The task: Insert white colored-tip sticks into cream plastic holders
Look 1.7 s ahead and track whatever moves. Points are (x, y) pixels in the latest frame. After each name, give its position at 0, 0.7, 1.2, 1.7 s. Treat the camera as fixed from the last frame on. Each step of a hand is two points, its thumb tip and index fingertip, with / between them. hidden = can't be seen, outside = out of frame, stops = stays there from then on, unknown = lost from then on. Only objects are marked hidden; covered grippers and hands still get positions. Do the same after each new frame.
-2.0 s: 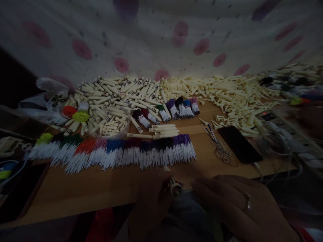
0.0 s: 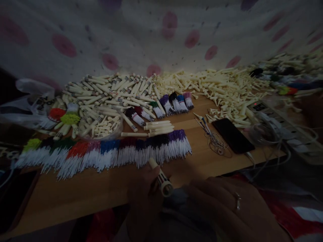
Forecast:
cream slotted plastic holder: (160, 177) (155, 178) (148, 176) (147, 174)
left hand: (158, 178)/(159, 170) (150, 177)/(151, 176) (146, 176)/(143, 174) (147, 174)/(142, 172)
right hand: (205, 198)/(186, 193) (206, 212)/(179, 193) (179, 203)/(164, 193) unknown

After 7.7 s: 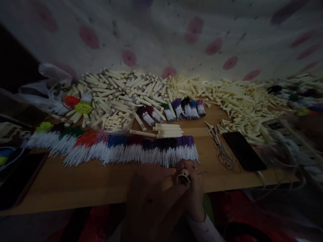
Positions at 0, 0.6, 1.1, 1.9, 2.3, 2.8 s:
cream slotted plastic holder: (184, 177) (159, 160) (168, 174) (173, 176) (173, 177) (173, 179)
thin metal tool with blue handle: hidden (180, 161) (186, 182) (186, 182) (187, 181) (191, 185)
left hand: (176, 191)/(183, 184) (164, 164)/(162, 156) (164, 173)/(173, 166) (163, 174)/(173, 168) (165, 174)/(176, 170) (170, 174)/(178, 172)
right hand: (185, 160)/(183, 173) (183, 156)/(176, 160) (199, 178)/(179, 169) (204, 186)/(181, 176) (203, 186)/(181, 170) (205, 183)/(184, 179)

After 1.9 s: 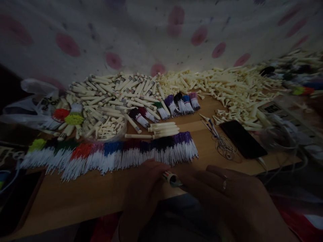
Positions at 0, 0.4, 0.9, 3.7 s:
cream slotted plastic holder: (171, 178) (170, 179) (170, 182) (170, 166)
left hand: (161, 177)/(170, 170) (163, 177)/(173, 171) (166, 178)/(175, 173) (3, 135)/outside
right hand: (200, 186)/(175, 179) (200, 186)/(175, 173) (200, 184)/(179, 182) (175, 153)/(171, 158)

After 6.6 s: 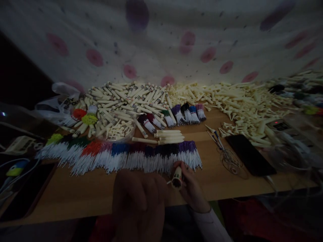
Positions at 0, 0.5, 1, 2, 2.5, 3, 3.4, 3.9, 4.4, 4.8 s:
cream slotted plastic holder: (177, 178) (176, 176) (177, 174) (167, 168) (172, 170) (177, 175) (176, 179) (178, 184) (179, 189) (177, 187)
thin metal tool with blue handle: hidden hidden hidden (188, 171) (203, 178) (204, 187) (207, 191) (196, 189) (192, 192) (189, 194)
white stick with yellow tip: (169, 182) (168, 183) (166, 177) (163, 170) (180, 170) (179, 177) (175, 177) hidden hidden hidden
left hand: (138, 191)/(146, 211) (130, 195)/(138, 214) unknown
right hand: (181, 163)/(175, 168) (182, 162)/(175, 167) (181, 163)/(175, 169) (190, 162)/(183, 168) (193, 177)/(189, 174) (191, 184)/(186, 182) (200, 187)/(190, 179) (210, 187)/(199, 192) (209, 200)/(190, 192) (209, 200)/(193, 194)

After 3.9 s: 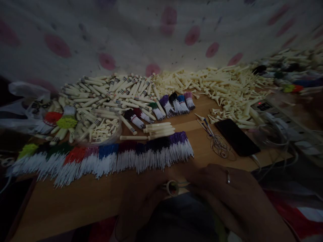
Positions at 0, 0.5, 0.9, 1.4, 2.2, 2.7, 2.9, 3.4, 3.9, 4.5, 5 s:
cream slotted plastic holder: (168, 181) (170, 186) (167, 185) (170, 186) (168, 177) (175, 171) (170, 169) (173, 172) (174, 173) (171, 180) (182, 171)
thin metal tool with blue handle: (186, 185) (182, 188) (180, 191) (184, 190) (189, 168) (190, 156) (204, 164) hidden hidden (192, 165) (190, 172)
right hand: (200, 180)/(190, 188) (200, 194)/(180, 189) (200, 193)/(184, 191) (197, 192)/(179, 189) (179, 161)/(181, 176) (186, 158)/(183, 159) (205, 169)/(200, 162) (201, 176)/(186, 176) (200, 180)/(186, 179) (180, 157)/(180, 169) (184, 153)/(177, 162)

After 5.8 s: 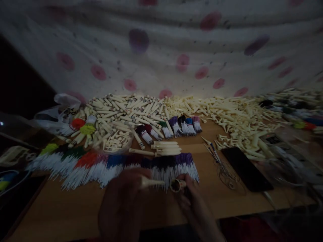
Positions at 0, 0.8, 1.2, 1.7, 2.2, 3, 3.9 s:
cream slotted plastic holder: (178, 185) (176, 190) (175, 189) (161, 185) (164, 184) (169, 187) (173, 185)
cream plastic cap with stem: (150, 182) (163, 191) (165, 189) (147, 169) (151, 169) (155, 170) (158, 173)
left hand: (140, 174)/(134, 175) (159, 189)/(163, 190) (164, 190)/(169, 187) (148, 165)/(146, 162) (148, 164)/(149, 165) (151, 166)/(153, 165) (153, 164)/(157, 171)
right hand: (187, 174)/(178, 182) (181, 179)/(177, 186) (181, 179)/(177, 186) (169, 194)/(162, 196) (170, 191)/(164, 192) (179, 190)/(170, 202) (182, 197)/(177, 190)

